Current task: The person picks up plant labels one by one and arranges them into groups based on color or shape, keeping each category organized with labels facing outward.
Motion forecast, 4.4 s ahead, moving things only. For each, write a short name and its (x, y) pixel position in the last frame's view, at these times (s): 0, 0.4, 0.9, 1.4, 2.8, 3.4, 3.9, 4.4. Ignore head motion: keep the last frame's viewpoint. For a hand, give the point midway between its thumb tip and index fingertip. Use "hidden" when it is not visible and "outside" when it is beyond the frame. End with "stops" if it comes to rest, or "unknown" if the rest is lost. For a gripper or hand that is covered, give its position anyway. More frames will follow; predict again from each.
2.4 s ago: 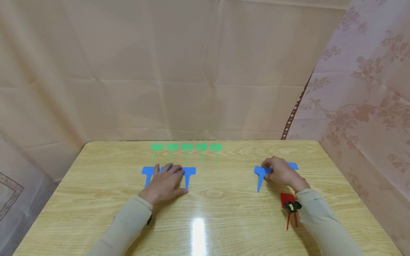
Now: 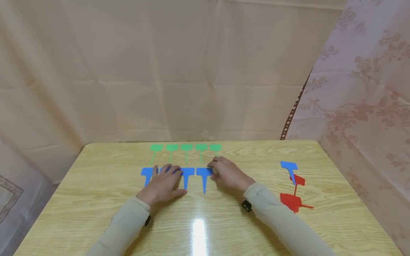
blue T-shaped plant label: (290, 168) (290, 168) (290, 168) (285, 164) (288, 167) (264, 163) (227, 173) (222, 174)
left hand: (185, 181) (188, 179) (202, 181) stops
right hand: (210, 172) (220, 174) (244, 173) (278, 164) (286, 166) (262, 162) (225, 172) (219, 173)

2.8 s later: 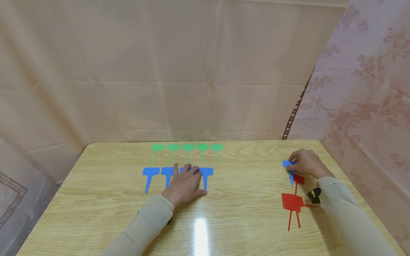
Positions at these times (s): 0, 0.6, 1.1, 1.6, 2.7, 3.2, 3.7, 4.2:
blue T-shaped plant label: (290, 166) (266, 162) (228, 173) (224, 173) stops
right hand: (288, 166) (264, 162) (226, 171) (221, 173) (232, 174) (264, 174) (296, 181) (296, 183)

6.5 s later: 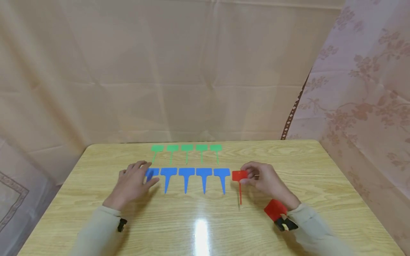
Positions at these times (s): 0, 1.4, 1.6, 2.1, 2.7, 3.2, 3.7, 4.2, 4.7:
red thin-stemmed plant label: (240, 176) (153, 209) (148, 210) (143, 209) (142, 209) (145, 208) (144, 209) (144, 205) (143, 204)
left hand: (156, 171) (138, 174) (137, 174) unknown
right hand: (241, 177) (158, 211) (153, 213) (147, 213) (148, 211) (192, 194) (246, 190) (269, 199) (270, 204)

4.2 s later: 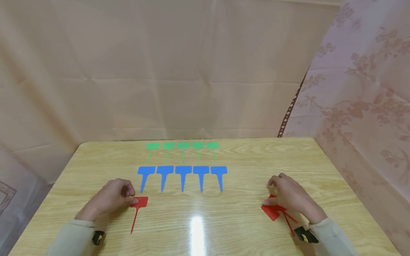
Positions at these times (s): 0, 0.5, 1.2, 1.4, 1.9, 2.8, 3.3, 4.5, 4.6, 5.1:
red thin-stemmed plant label: (270, 213) (272, 210) (274, 195) (268, 183) (227, 196) (165, 206) (163, 207) (160, 202) stops
left hand: (136, 199) (138, 189) (137, 187) (138, 187) (138, 187) (137, 187) (138, 187) (146, 196) (145, 195) (158, 199)
right hand: (265, 196) (266, 201) (273, 189) (272, 180) (229, 192) (170, 204) (167, 210) (178, 198) (186, 197) (220, 194)

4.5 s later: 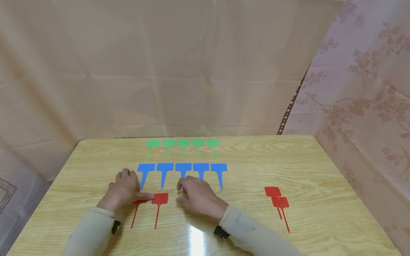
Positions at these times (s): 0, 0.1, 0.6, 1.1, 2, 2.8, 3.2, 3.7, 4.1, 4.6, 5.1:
red thin-stemmed plant label: (273, 192) (273, 192) (273, 192) (273, 192) (273, 189) (272, 189) (254, 183) (195, 204) (182, 202) stops
left hand: (146, 193) (145, 192) (158, 196) (157, 201) stops
right hand: (178, 195) (186, 194) (220, 191) (261, 183) (278, 191) (272, 191) (255, 186) (197, 204) (183, 203) (184, 201) (193, 199)

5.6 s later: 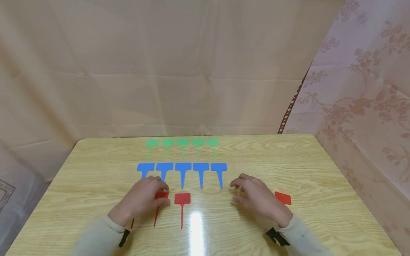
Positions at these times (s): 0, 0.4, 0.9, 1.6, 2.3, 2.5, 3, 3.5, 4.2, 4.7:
red thin-stemmed plant label: (283, 198) (283, 198) (282, 199) (281, 197) (283, 198) (284, 196) (256, 200) (253, 202) (242, 191) (206, 201)
left hand: (170, 198) (180, 201) stops
right hand: (232, 193) (267, 192) (284, 202) (278, 198) (281, 201) (281, 200) (264, 187) (252, 205) (240, 192) (206, 200)

